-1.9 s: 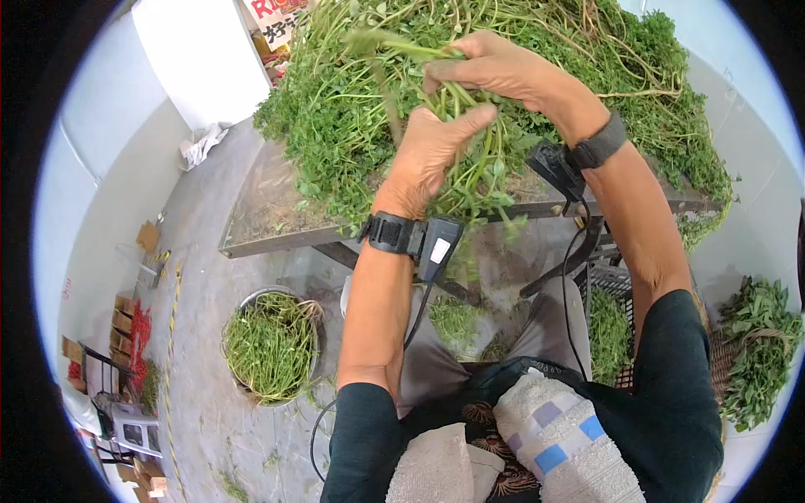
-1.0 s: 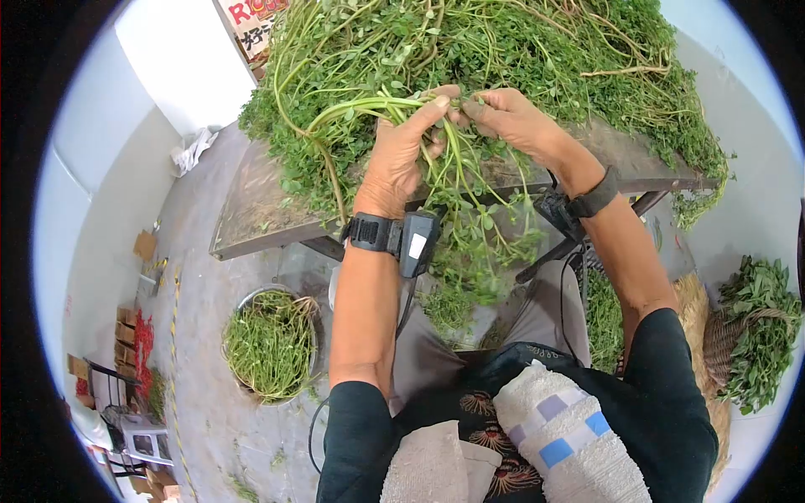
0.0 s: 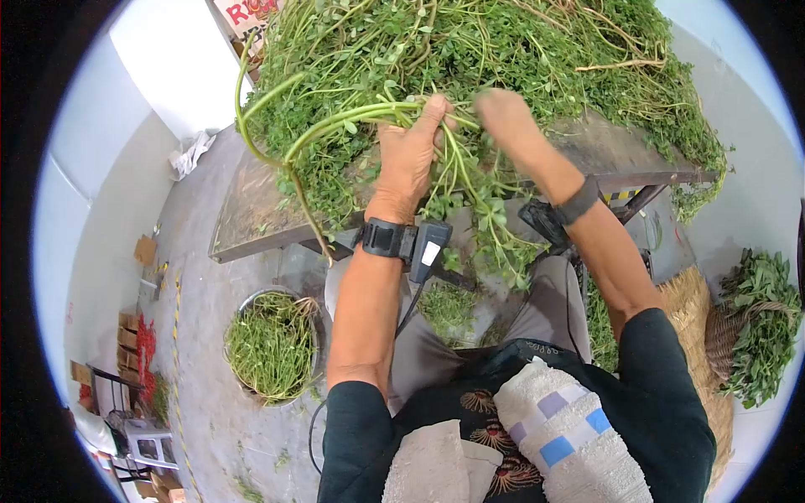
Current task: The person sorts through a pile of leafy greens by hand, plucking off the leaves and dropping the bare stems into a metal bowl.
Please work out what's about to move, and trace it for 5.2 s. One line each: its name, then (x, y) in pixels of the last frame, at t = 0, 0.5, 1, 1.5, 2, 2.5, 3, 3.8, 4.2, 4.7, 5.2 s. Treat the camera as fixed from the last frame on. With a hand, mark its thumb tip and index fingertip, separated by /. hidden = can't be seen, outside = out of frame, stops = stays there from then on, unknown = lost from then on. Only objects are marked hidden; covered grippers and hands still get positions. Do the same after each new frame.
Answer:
long green-stemmed plant: (392, 112) (390, 115) (384, 112) (379, 114) (376, 114) (381, 117) (370, 117) (400, 119) (381, 127) (402, 140) (397, 173)
small bunch of leafy sprigs: hidden (492, 152) (532, 160) (504, 154) (515, 190) (480, 201) (564, 209) (530, 143) (644, 241) hidden hidden
left hand: (441, 99)/(444, 106) (425, 94)/(434, 103) (422, 92)/(432, 105) (408, 91)/(421, 99) (410, 90)/(422, 100) (419, 94)/(431, 105) (386, 93)/(405, 106) (435, 100)/(454, 118) (407, 106)/(419, 120) (410, 112)/(416, 123) (391, 137)/(402, 146)
right hand: (477, 101)/(481, 113) (466, 159)/(461, 152) (526, 96)/(530, 120) (470, 140)/(460, 148) (490, 164)/(487, 180) (450, 200)/(449, 195) (556, 142)/(539, 167) (566, 114)/(551, 111) (671, 217)/(663, 222) (638, 272)/(635, 277) (556, 251)/(555, 256)

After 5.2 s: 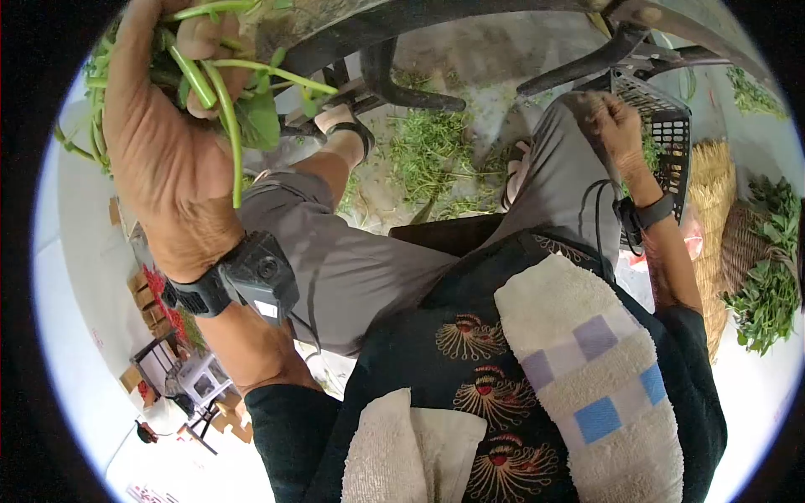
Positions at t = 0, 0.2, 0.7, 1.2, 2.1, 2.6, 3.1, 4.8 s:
long green-stemmed plant: (182, 69) (183, 84) (135, 121) (107, 157) (230, 279) hidden hidden hidden
left hand: (122, 31)/(165, 12) (140, 42)/(175, 34) (189, 64)/(219, 84) (186, 143)/(189, 158) (231, 282)/(225, 284) (292, 286)/(296, 284) (317, 124)/(326, 125) (240, 173)/(248, 165)
right hand: (590, 98)/(585, 103) (576, 98)/(568, 105) (569, 105)/(575, 115) (573, 114)/(574, 122) (578, 110)/(575, 102) (558, 112)/(559, 110) (546, 109)/(546, 104) (528, 96)/(533, 93)

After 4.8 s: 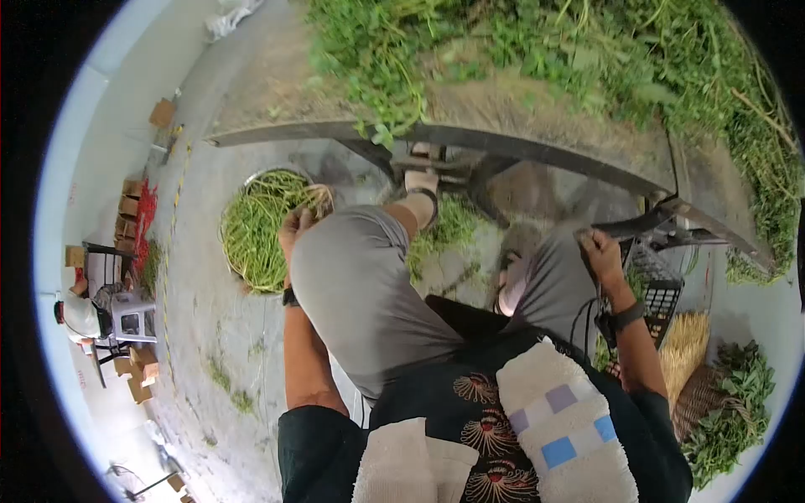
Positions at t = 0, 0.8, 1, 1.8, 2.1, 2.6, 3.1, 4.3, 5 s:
branching plant with reddish-brown stems: hidden hidden hidden hidden outside (607, 67) (632, 111) outside (571, 34)
left hand: (349, 171)/(357, 170) (409, 100)/(396, 71) (433, 80)/(417, 45) outside (507, 66)/(518, 40) (571, 178)/(581, 167) (579, 204)/(579, 182) unknown
right hand: (583, 237)/(585, 236) (592, 264)/(594, 261) (597, 266)/(599, 263) (604, 296)/(600, 289) (670, 230)/(666, 214) (646, 159)/(621, 149) (653, 141)/(632, 142) (671, 62)/(681, 82) (763, 97)/(735, 81)

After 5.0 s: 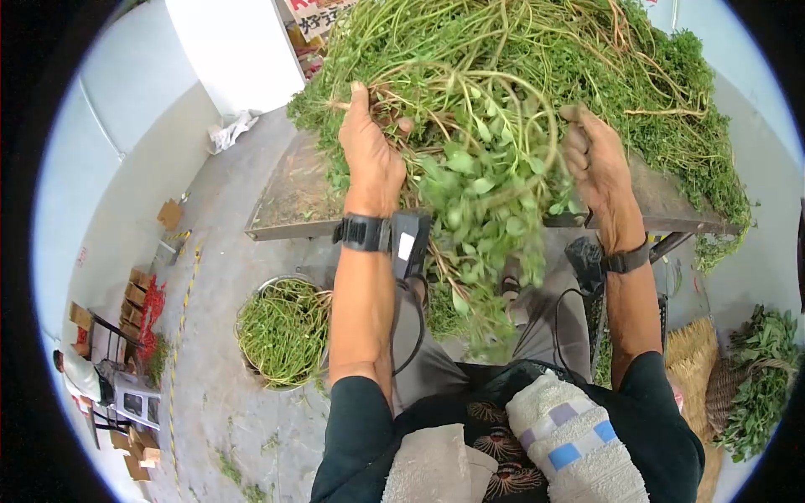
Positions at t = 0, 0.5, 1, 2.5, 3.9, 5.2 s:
branching plant with reddish-brown stems: (465, 145) (428, 152) (423, 155) (429, 164) (422, 160) (426, 157)
bunch of broad-leaved sprigs: hidden hidden hidden hidden (537, 195) (472, 232)
left hand: (357, 86)/(377, 84) (364, 114)/(380, 121) (377, 117)/(395, 127) (369, 121)/(389, 120) (324, 133)/(352, 125) (344, 128)/(375, 141)
right hand: (582, 110)/(562, 116) (473, 123)/(466, 128) (442, 117)/(453, 109) (469, 153)/(454, 162) (520, 103)/(521, 138) (412, 185)/(419, 179)

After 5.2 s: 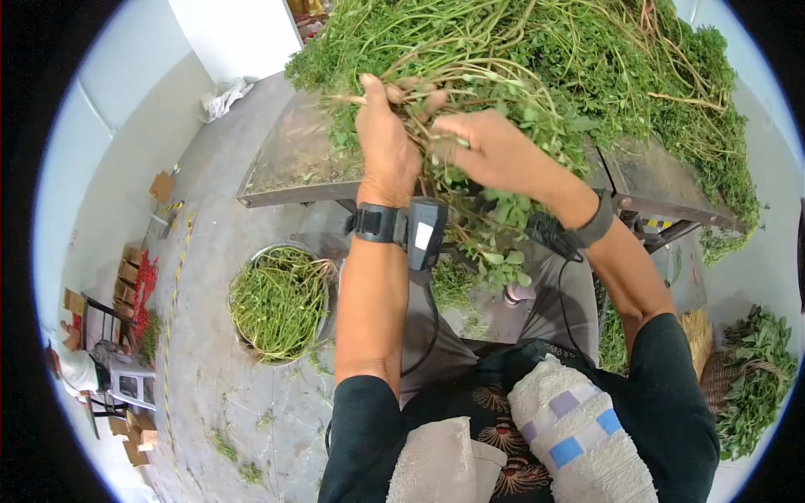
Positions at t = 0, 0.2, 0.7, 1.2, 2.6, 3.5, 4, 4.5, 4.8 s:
branching plant with reddish-brown stems: (453, 113) (446, 122) (444, 89) (421, 81) (430, 93) (445, 104) (453, 85) (452, 94) (452, 97)
bunch of broad-leaved sprigs: (503, 201) (515, 229) (484, 195) (443, 178) (458, 188) (472, 206) (466, 205) (465, 230) (470, 224)
left hand: (356, 77)/(392, 93) (341, 89)/(370, 97) (353, 43)/(377, 51) (371, 75)/(370, 92) (382, 97)/(418, 102) (408, 106)/(438, 109) (420, 103)/(435, 102) (430, 102)/(441, 101) (435, 106)/(441, 114)
right hand: (437, 144)/(445, 137) (478, 197)/(477, 185) (443, 131)/(436, 132) (410, 117)/(421, 126) (431, 136)/(430, 143) (467, 158)/(444, 143) (435, 179)/(444, 160) (433, 172)/(428, 173) (440, 182)/(435, 193)

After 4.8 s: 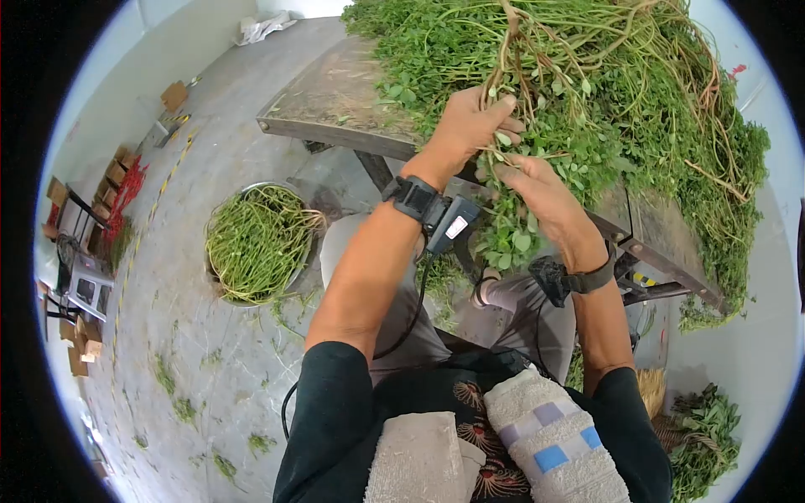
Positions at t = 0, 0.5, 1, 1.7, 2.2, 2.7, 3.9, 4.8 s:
branching plant with reddish-brown stems: (535, 94) (526, 101) (504, 106) (489, 85) (481, 92) (489, 98) (494, 81) (498, 84)
bunch of broad-leaved sprigs: (509, 220) (510, 233) (572, 225) (566, 127) (573, 145) (553, 159) (560, 187) (576, 200)
left hand: (514, 95)/(511, 105) (505, 86)/(507, 105) (482, 89)/(468, 103) (458, 80)/(455, 77) (444, 74)/(443, 83) (489, 73)/(478, 68) (548, 76)/(549, 84) (527, 76)/(539, 97)
right hand: (495, 169)/(483, 178) (522, 166)/(509, 168) (586, 170)/(576, 167) (542, 55)/(544, 55) (555, 81)/(557, 86) (542, 118)/(555, 111) (547, 118)/(542, 123) (556, 161)/(561, 155)

